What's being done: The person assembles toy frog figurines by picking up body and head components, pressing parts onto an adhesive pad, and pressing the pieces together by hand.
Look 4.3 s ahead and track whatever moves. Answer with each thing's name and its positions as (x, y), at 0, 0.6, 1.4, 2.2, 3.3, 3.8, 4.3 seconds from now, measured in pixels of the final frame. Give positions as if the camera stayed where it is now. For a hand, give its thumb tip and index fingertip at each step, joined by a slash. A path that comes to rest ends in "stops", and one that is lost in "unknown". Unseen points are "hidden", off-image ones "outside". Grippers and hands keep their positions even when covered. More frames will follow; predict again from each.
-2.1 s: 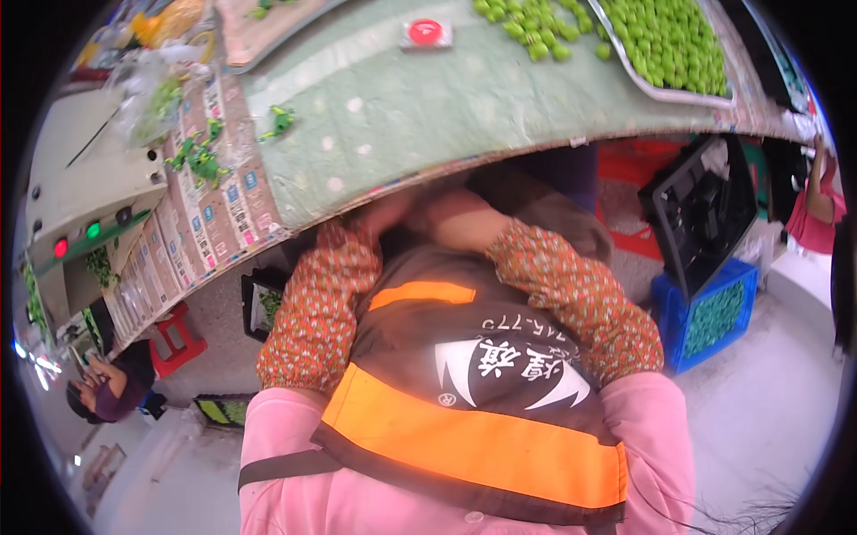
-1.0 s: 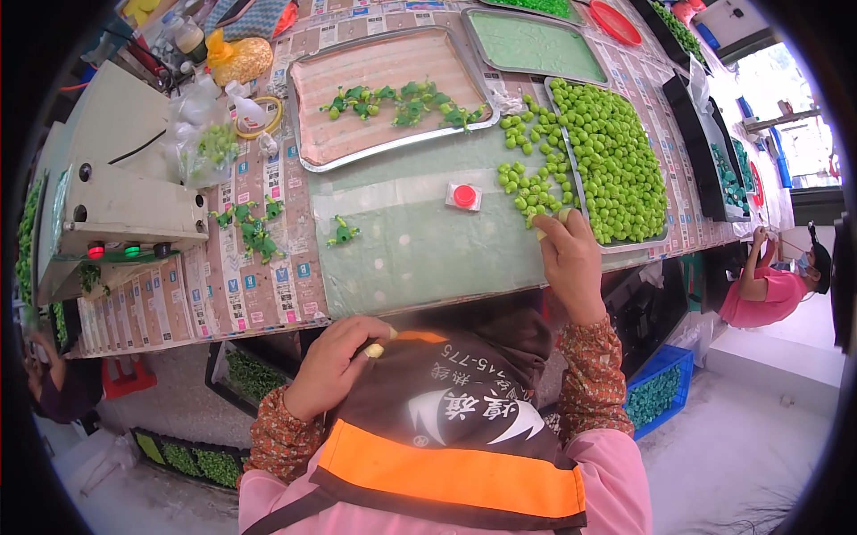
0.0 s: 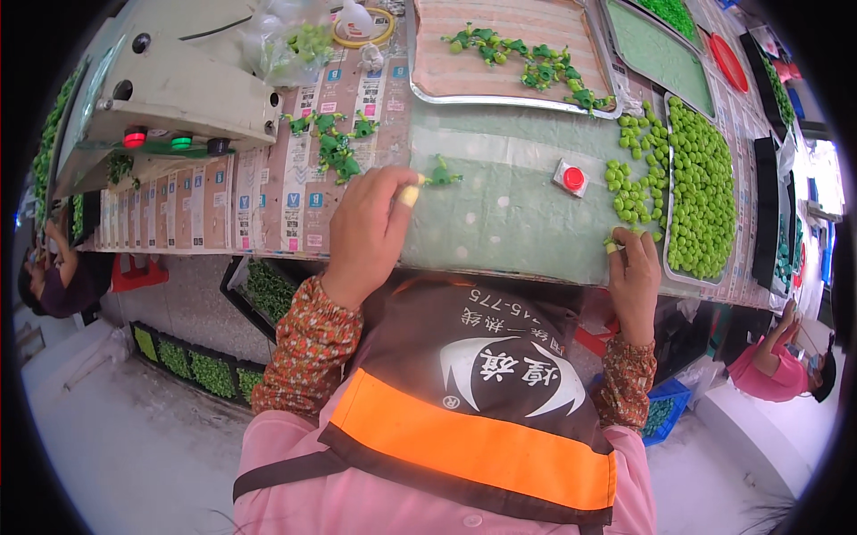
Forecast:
dark green toy frog body: (442, 175) (443, 178) (462, 201) (500, 221) (522, 238) (528, 253) (528, 259)
light green toy frog head: hidden (596, 239) (592, 243) (578, 182) (535, 237) (537, 256) (537, 264)
left hand: (402, 198)/(410, 180) (427, 189)/(433, 161) (446, 201)/(445, 185) (491, 226)/(493, 211) (506, 244)/(506, 226) (508, 259)/(512, 239) (518, 264)/(519, 266)
right hand: (617, 251)/(617, 234) (601, 252)/(605, 234) (602, 254)/(603, 236) (592, 196)/(585, 173) (545, 258)/(545, 242) (538, 272)/(540, 252) (538, 278)/(548, 257)

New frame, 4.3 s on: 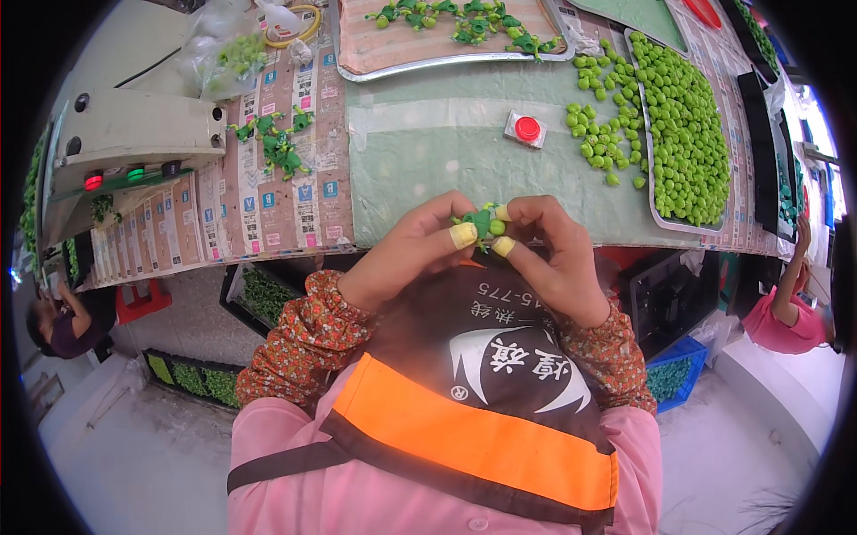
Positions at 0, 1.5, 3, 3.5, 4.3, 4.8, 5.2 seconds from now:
dark green toy frog body: (300, 122) (300, 122) (299, 123) (302, 112) (430, 180) (452, 194) (467, 208)
light green toy frog head: hidden hidden (560, 180) (557, 175) (530, 132) (481, 193) (476, 209)
left hand: (473, 231)/(478, 233) (422, 202)/(436, 196) (300, 131)/(294, 102) (307, 122)/(300, 103) (417, 180)/(420, 170) (442, 201)/(437, 182) (454, 214)/(444, 195)
right hand: (502, 243)/(508, 218) (595, 143)/(592, 131) (580, 196)/(580, 177) (573, 188)/(567, 165) (551, 141)/(536, 123) (500, 206)/(492, 184) (492, 222)/(484, 201)

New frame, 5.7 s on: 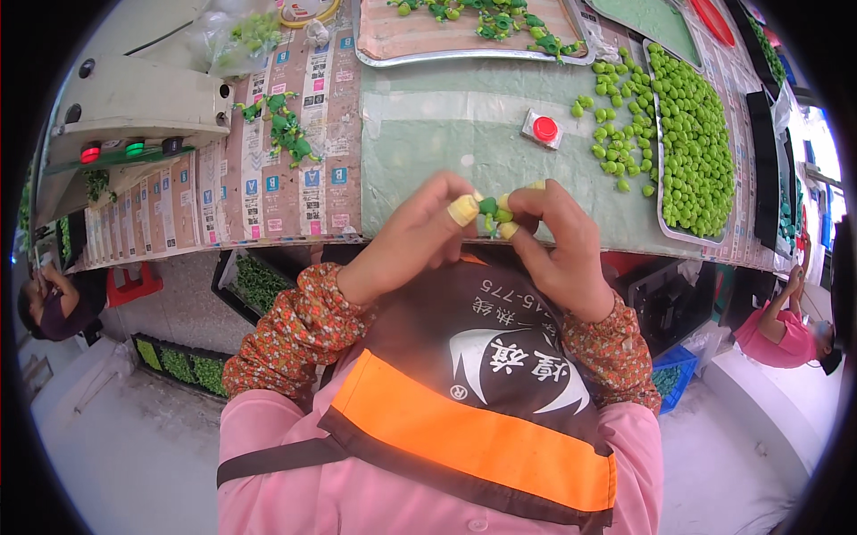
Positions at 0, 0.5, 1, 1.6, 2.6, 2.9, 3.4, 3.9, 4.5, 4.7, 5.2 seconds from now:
dark green toy frog body: (487, 209) (482, 223) (490, 106) outside stops
light green toy frog head: (503, 214) (499, 225) (509, 103) hidden hidden hidden hidden hidden hidden hidden hidden
dark green toy frog body: hidden hidden hidden hidden (314, 93) (316, 95) (308, 98) (415, 156) (435, 157) (445, 162) (453, 173)
light green toy frog head: hidden hidden hidden hidden (581, 173) (578, 171) (575, 163) (551, 134) (537, 141) (514, 161) (513, 175)
left hand: (461, 193)/(468, 195) (475, 226)/(479, 231) (442, 173)/(457, 157) (383, 164)/(395, 161) (306, 102)/(296, 90) (312, 107)/(303, 90) (299, 90)/(296, 80) (423, 168)/(413, 144) (417, 163)/(427, 154) (421, 163)/(435, 159) (426, 168)/(438, 162)
right hand: (510, 226)/(513, 203) (505, 242)/(509, 224) (516, 121)/(517, 101) (585, 125)/(584, 105) (587, 179)/(587, 157) (589, 181)/(590, 162) (580, 176)/(584, 155) (570, 147)/(559, 126) (550, 155)/(549, 133) (528, 174)/(528, 149) (528, 189)/(527, 166)

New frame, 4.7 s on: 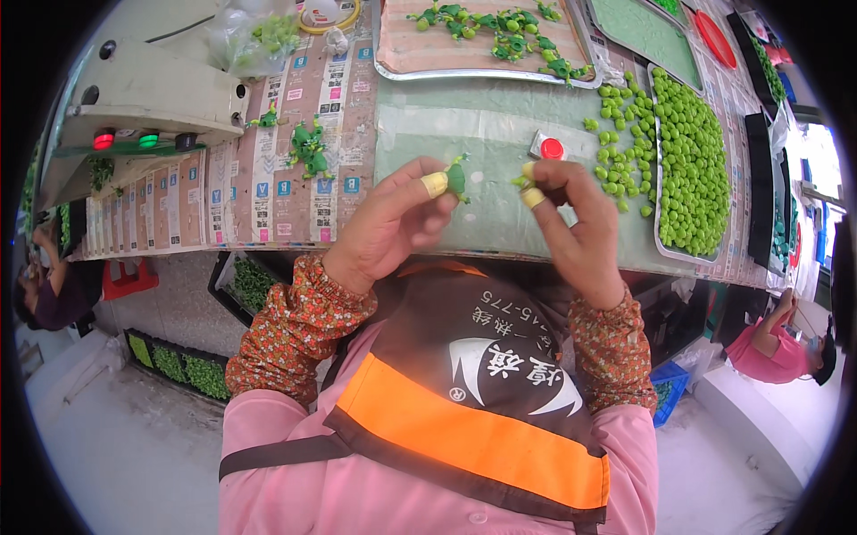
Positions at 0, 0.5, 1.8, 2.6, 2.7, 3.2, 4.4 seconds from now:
dark green toy frog body: (457, 178) (463, 190) (476, 224) (481, 231) (480, 232) (479, 246) (497, 146)
light green toy frog head: (522, 181) (521, 194) (491, 227) (494, 234) (494, 236) (492, 245) (515, 147)
left hand: (433, 178)/(447, 175) (438, 183)/(449, 178) (462, 233)/(455, 211) (471, 231)/(476, 243) (471, 232)/(474, 243) (471, 249)/(472, 257) (450, 209)/(458, 198)
right hand: (534, 194)/(536, 170) (534, 208)/(535, 187) (505, 241)/(500, 226) (502, 245)/(505, 226) (503, 247)/(506, 227) (499, 261)/(502, 248) (528, 163)/(527, 138)

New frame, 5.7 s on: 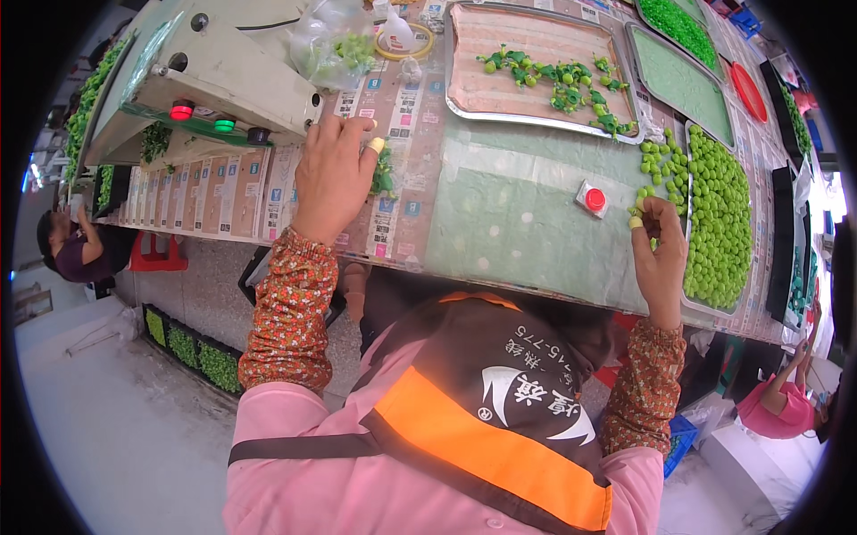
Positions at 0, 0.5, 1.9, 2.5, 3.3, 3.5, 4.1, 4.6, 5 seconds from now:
dark green toy frog body: hidden (393, 152) (519, 240) (528, 249) (527, 272) (526, 270) hidden hidden hidden
light green toy frog head: (637, 211) (614, 217) (536, 241) (540, 254) (539, 272) (538, 270) hidden hidden hidden
left hand: (372, 146)/(367, 129) (390, 157)/(383, 140) (508, 238)/(505, 223) (518, 259)/(517, 234) (521, 271)/(524, 274) (520, 270)/(520, 274) (482, 235)/(489, 237) (405, 181)/(416, 180) (373, 144)/(367, 130)
right hand: (638, 223)/(642, 203) (618, 229)/(623, 213) (544, 258)/(547, 242) (542, 270)/(549, 247) (544, 287)/(548, 275) (543, 284)/(545, 273) (648, 145)/(648, 130) (648, 196)/(645, 182) (650, 198)/(649, 175)

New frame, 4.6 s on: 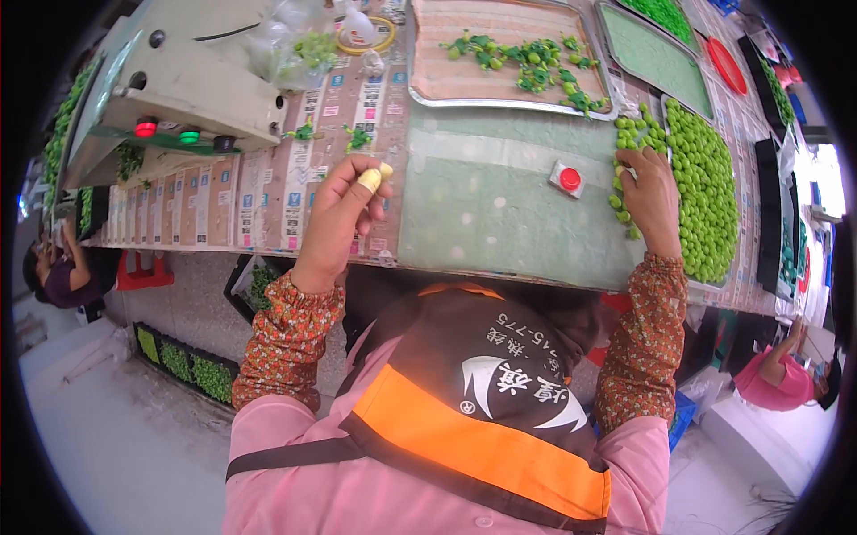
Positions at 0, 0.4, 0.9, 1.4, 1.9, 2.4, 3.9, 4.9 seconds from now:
dark green toy frog body: (358, 136) (358, 136) (368, 142) (358, 134) (424, 163) (449, 202) (482, 236) (490, 248)
light green toy frog head: hidden hidden (587, 187) (573, 185) (578, 194) (569, 181) (493, 242) (499, 249)
left hand: (370, 174)/(382, 172) (337, 140)/(330, 126) (347, 154)/(340, 141) (339, 144)/(333, 130) (397, 169)/(397, 150) (431, 206)/(431, 196) (467, 242)/(464, 228) (474, 245)/(476, 243)
right hand: (625, 170)/(621, 156) (628, 172)/(625, 149) (588, 199)/(589, 177) (578, 201)/(583, 183) (587, 208)/(590, 190) (585, 193)/(577, 179) (505, 253)/(503, 234) (510, 266)/(511, 241)

